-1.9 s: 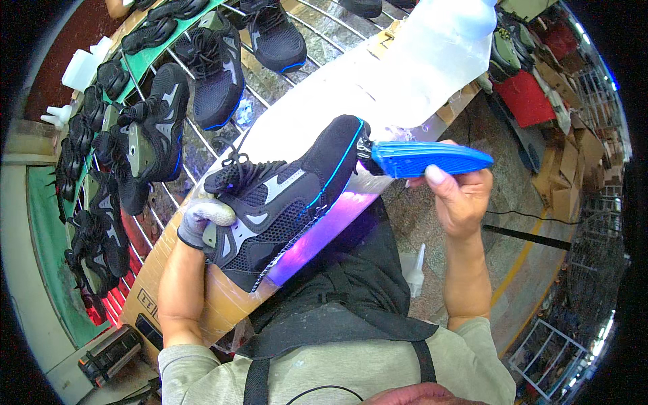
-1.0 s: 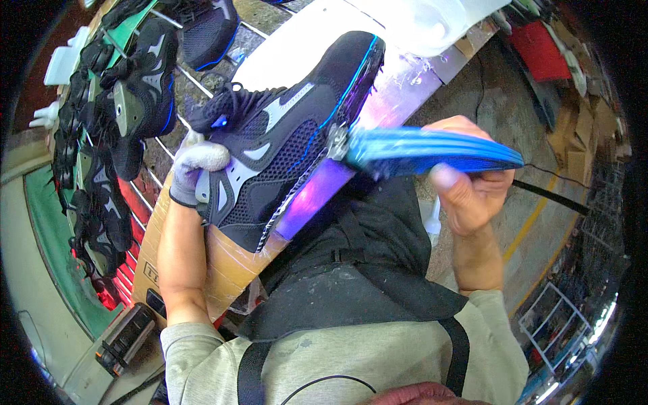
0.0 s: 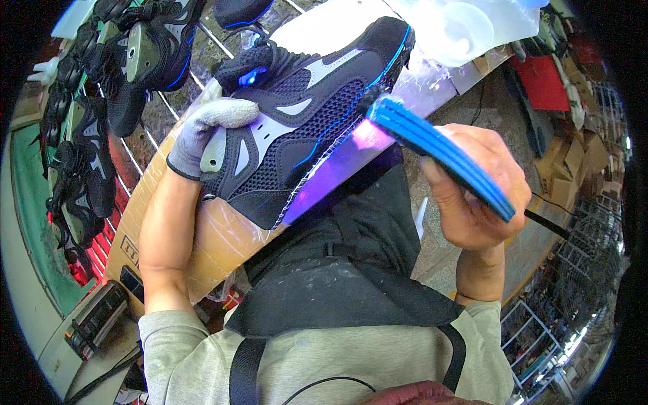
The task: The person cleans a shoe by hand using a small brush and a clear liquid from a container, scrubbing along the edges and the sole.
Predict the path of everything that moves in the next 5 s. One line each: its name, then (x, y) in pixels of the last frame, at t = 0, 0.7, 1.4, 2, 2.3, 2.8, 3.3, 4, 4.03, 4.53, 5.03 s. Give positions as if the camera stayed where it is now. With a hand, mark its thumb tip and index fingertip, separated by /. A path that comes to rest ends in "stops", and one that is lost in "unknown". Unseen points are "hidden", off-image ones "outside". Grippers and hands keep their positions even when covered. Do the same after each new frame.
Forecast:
blue-handled brush: (437, 152) (396, 190) (414, 118) (440, 183) (429, 214) (435, 223) (473, 252) (487, 263) (490, 260) (501, 224) (492, 186)
black and grey sneaker with blue line: (299, 124) (292, 123) (274, 106) (288, 126) (282, 128) (277, 129) (297, 104) (357, 48) (358, 43) (371, 17) (353, 4)
left hand: (243, 112)/(270, 55) (241, 111)/(265, 57) (222, 81)/(264, 53) (224, 87)/(262, 47) (222, 90)/(255, 39) (217, 96)/(247, 52) (245, 4)/(328, 8) outside outside outside (340, 39)/outside
right hand: (426, 153)/(443, 135) (386, 189)/(396, 172) (412, 146)/(409, 120) (430, 207)/(446, 180) (412, 224)/(433, 210) (418, 245)/(434, 219) (457, 263)/(477, 232) (499, 267)/(531, 243) (502, 261)/(532, 243) (524, 224)/(540, 219) (512, 186)/(518, 180)

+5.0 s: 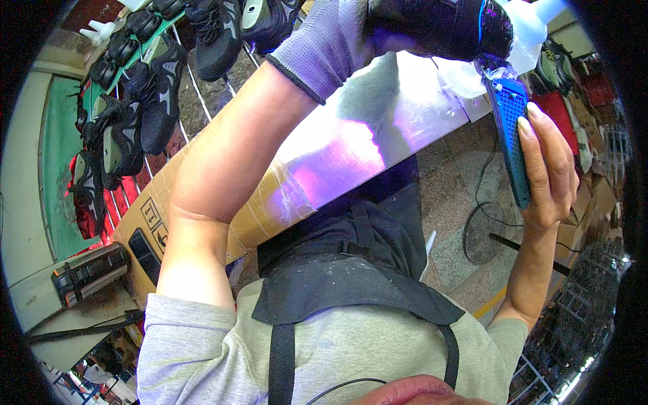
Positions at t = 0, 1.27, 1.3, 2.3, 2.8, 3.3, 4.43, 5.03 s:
blue-handled brush: (509, 132) (551, 168) (546, 166) (477, 161) (486, 141) (488, 115) (473, 95) (473, 135)
black and grey sneaker with blue line: (440, 25) (407, 37) (408, 38) (401, 35) outside outside hidden hidden
black and grey sneaker with blue line: (268, 19) (268, 19) (268, 19) (268, 19) (268, 19) (268, 19) (268, 19) (252, 12)
left hand: (432, 40)/outside (388, 53)/(387, 9) (387, 48)/(390, 5) (385, 15)/outside outside outside unknown
right hand: (521, 138)/(521, 117) (541, 180)/(563, 161) (538, 175)/(560, 156) (492, 160)/(497, 142) (497, 158)/(494, 143) (501, 133)/(500, 124) (480, 112)/(472, 100) (473, 146)/(466, 136)

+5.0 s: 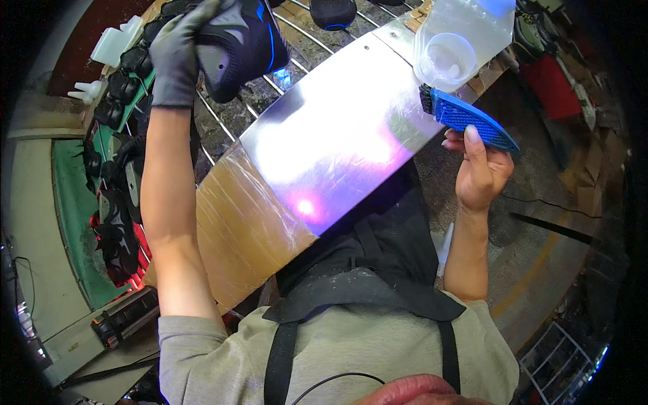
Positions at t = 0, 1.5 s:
blue-handled brush: (470, 119) (480, 52)
black and grey sneaker with blue line: (238, 46) (297, 158)
left hand: (205, 6)/(210, 6) (310, 204)/(269, 150)
right hand: (472, 131)/(464, 122) (481, 56)/(480, 59)

